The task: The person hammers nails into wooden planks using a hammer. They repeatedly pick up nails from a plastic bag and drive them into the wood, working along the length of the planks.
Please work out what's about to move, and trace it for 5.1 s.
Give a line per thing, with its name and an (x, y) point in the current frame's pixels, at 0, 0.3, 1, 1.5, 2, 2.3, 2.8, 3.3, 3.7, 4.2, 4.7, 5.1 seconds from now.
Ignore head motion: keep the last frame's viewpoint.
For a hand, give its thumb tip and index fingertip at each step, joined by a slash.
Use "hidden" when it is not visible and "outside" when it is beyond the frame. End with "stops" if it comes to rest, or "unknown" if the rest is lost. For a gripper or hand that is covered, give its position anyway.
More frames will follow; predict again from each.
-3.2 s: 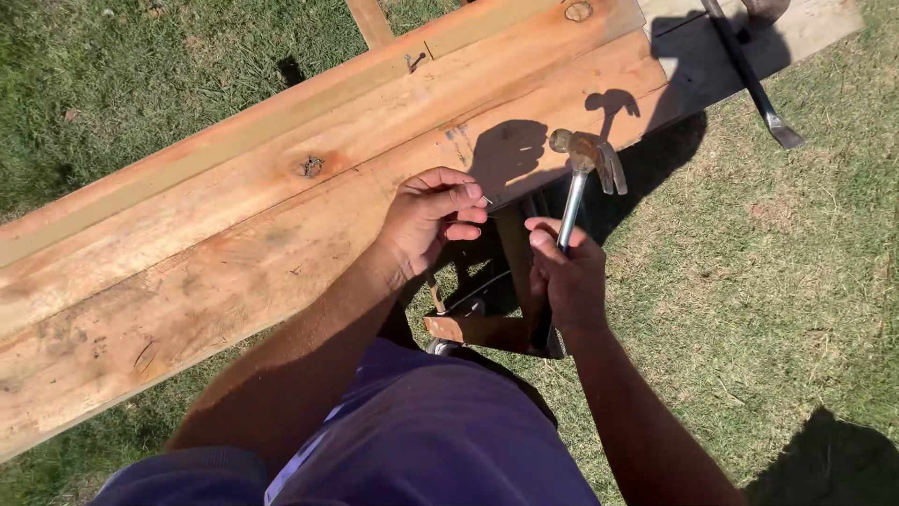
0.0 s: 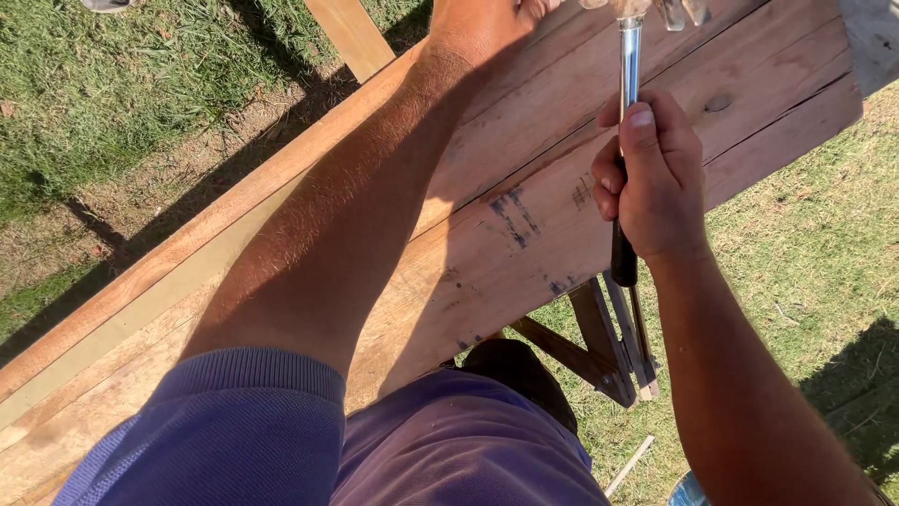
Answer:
claw hammer with steel shaft: (629, 96) (608, 78) (612, 89) (633, 68) (652, 58) (744, 11) (631, 70) (602, 41) (621, 23) (704, 23) (696, 52) (688, 32)
right hand: (641, 105)/(607, 123) (615, 85)/(593, 111) (608, 100)/(594, 131) (637, 78)/(618, 109) (636, 74)/(618, 108) (720, 51)/(686, 85) (630, 92)/(617, 123) (620, 64)/(602, 108) (638, 44)/(608, 97) (691, 63)/(644, 106) (675, 86)/(637, 114) (673, 65)/(636, 109)

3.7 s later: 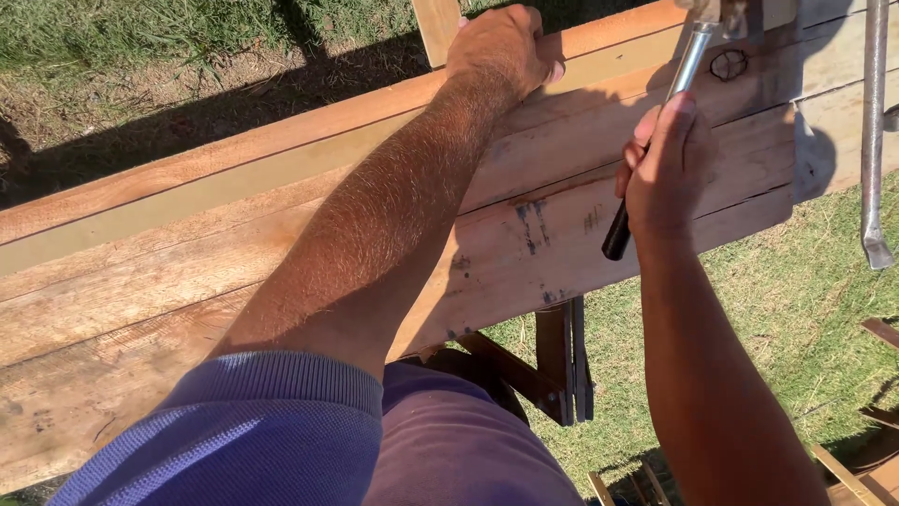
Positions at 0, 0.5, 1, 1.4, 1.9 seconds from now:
claw hammer with steel shaft: (680, 87) (744, 105) (727, 126) (723, 110) (627, 123)
right hand: (689, 107)/(651, 141) (731, 131)/(677, 156) (707, 147)/(666, 163) (708, 131)/(664, 159) (643, 121)/(618, 160)

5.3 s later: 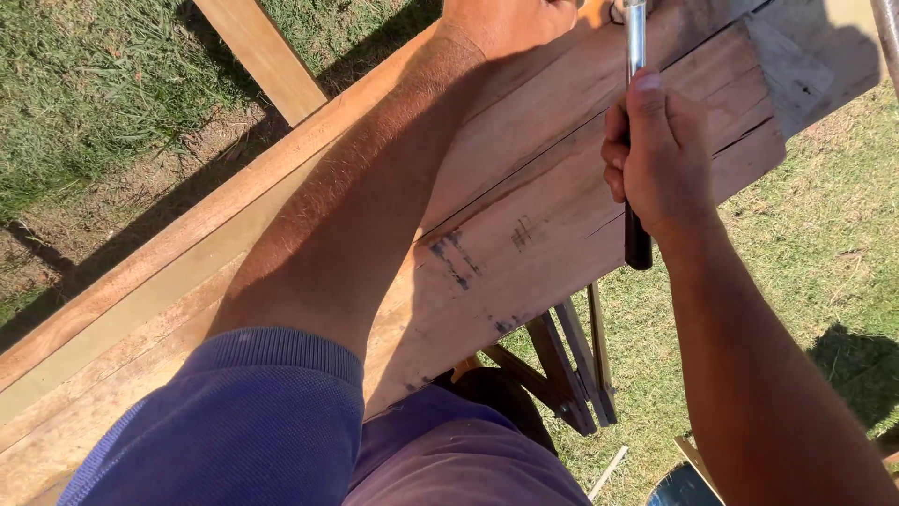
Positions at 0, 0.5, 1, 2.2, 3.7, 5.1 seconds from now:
claw hammer with steel shaft: (638, 73) (689, 61) (624, 75) (608, 78) (740, 106) (821, 54)
right hand: (657, 66)/(623, 129) (678, 74)/(626, 131) (636, 89)/(610, 109) (624, 90)/(600, 118) outside/(766, 5) (764, 85)/(711, 100)

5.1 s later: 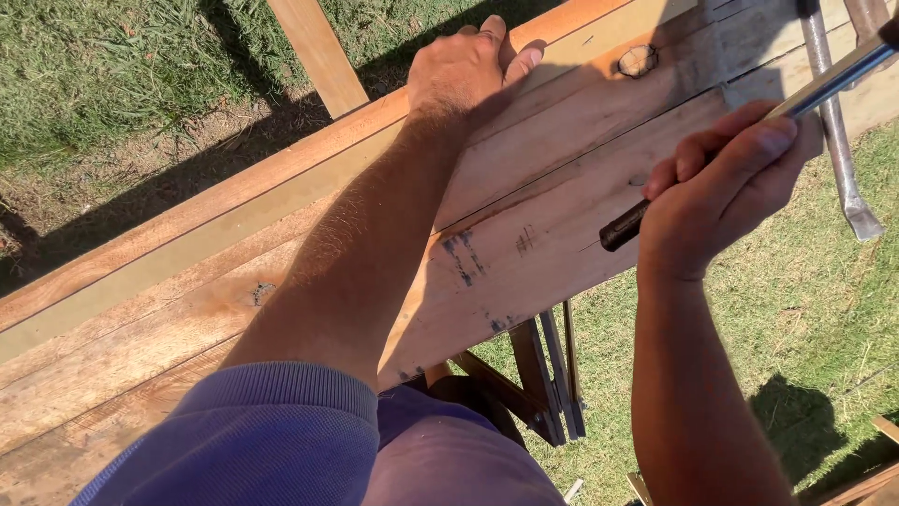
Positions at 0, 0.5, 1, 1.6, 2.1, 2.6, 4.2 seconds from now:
claw hammer with steel shaft: (794, 107) (624, 124) (611, 86) (701, 95) (629, 90) (671, 284) outside
left hand: (539, 48)/(494, 47) (542, 47)/(496, 45) (542, 46)/(496, 49) (543, 48)/(493, 52) (543, 48)/(494, 51) (537, 58)/(515, 15) outside
right hand: (751, 124)/(708, 134) (634, 130)/(610, 157) (616, 101)/(591, 135) (667, 111)/(628, 146) (643, 97)/(610, 143) (673, 295)/(653, 335) outside

